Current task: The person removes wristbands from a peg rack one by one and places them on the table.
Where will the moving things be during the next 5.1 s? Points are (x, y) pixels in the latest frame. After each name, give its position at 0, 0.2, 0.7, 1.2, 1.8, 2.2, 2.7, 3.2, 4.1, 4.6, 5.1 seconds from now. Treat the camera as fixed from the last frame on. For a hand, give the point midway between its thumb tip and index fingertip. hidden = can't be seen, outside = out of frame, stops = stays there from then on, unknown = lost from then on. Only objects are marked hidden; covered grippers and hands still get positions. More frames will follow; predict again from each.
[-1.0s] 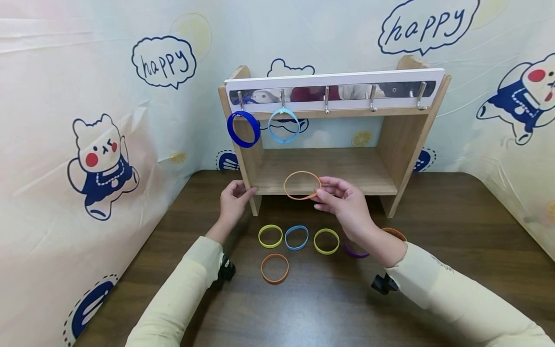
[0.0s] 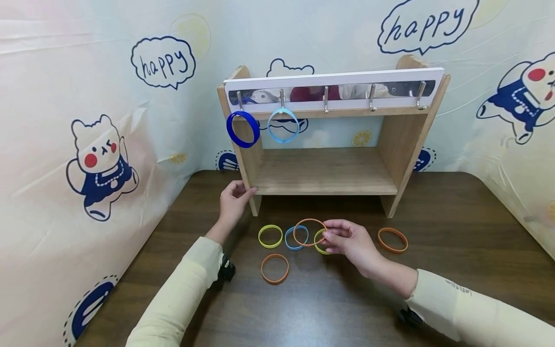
orange wristband: (310, 232) (310, 241) (311, 257) (311, 266) stops
right hand: (315, 232) (316, 240) (317, 255) (316, 263) (314, 266) (314, 267) (313, 268) (315, 264) (313, 204) (305, 168) (294, 145)

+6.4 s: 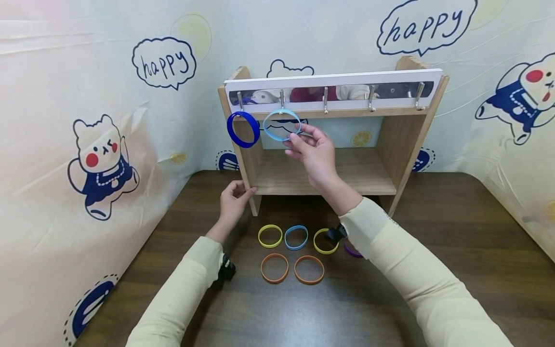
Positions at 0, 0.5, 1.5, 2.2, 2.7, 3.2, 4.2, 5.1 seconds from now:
light blue wristband: (283, 125) (281, 121) (300, 150) (315, 182) (326, 202) (337, 220) (346, 257) (346, 270)
right hand: (285, 130) (285, 125) (306, 151) (322, 182) (333, 201) (343, 218) (351, 254) (352, 266)

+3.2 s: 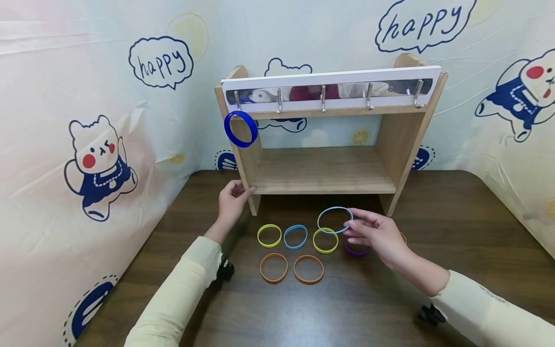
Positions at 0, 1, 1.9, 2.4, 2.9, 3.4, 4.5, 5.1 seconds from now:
light blue wristband: (336, 220) (345, 257) (345, 270) stops
right hand: (342, 217) (350, 253) (351, 266) (349, 267) (348, 269) (350, 268) (335, 219) (309, 178)

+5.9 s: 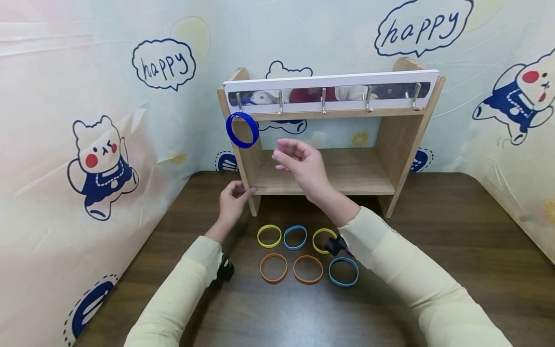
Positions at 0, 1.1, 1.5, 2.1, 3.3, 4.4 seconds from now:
dark blue wristband: (242, 131) (240, 131) (241, 131) (238, 127) (263, 149) (311, 178)
right hand: (268, 148) (243, 140) (243, 139) (243, 133) (270, 152) (317, 173)

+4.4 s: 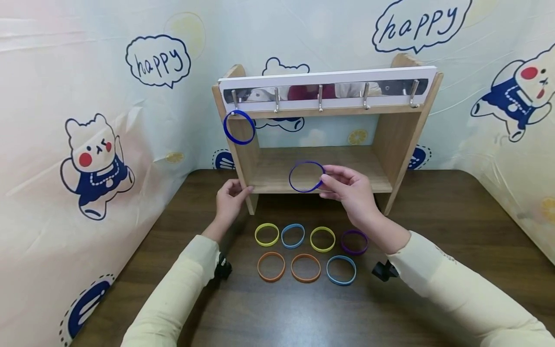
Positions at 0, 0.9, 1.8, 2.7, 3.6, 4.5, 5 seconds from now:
dark blue wristband: (308, 176) (336, 206) (362, 240) (374, 266) (375, 268) (372, 273) (372, 273)
right hand: (314, 172) (346, 203) (372, 236) (381, 261) (381, 263) (351, 219) (308, 176)

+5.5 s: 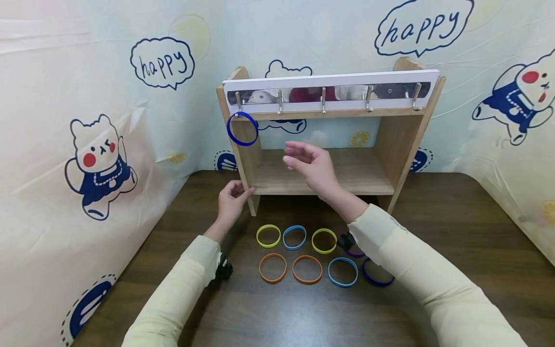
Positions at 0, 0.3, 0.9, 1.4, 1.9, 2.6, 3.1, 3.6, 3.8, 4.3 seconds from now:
dark blue wristband: (243, 129) (243, 129) (243, 129) (243, 128) (239, 124) (271, 150) (318, 179) (361, 210) (377, 224) (410, 249)
right hand: (277, 151) (261, 142) (248, 132) (246, 131) (244, 127) (277, 148) (324, 175) (366, 208) (382, 222) (417, 247)

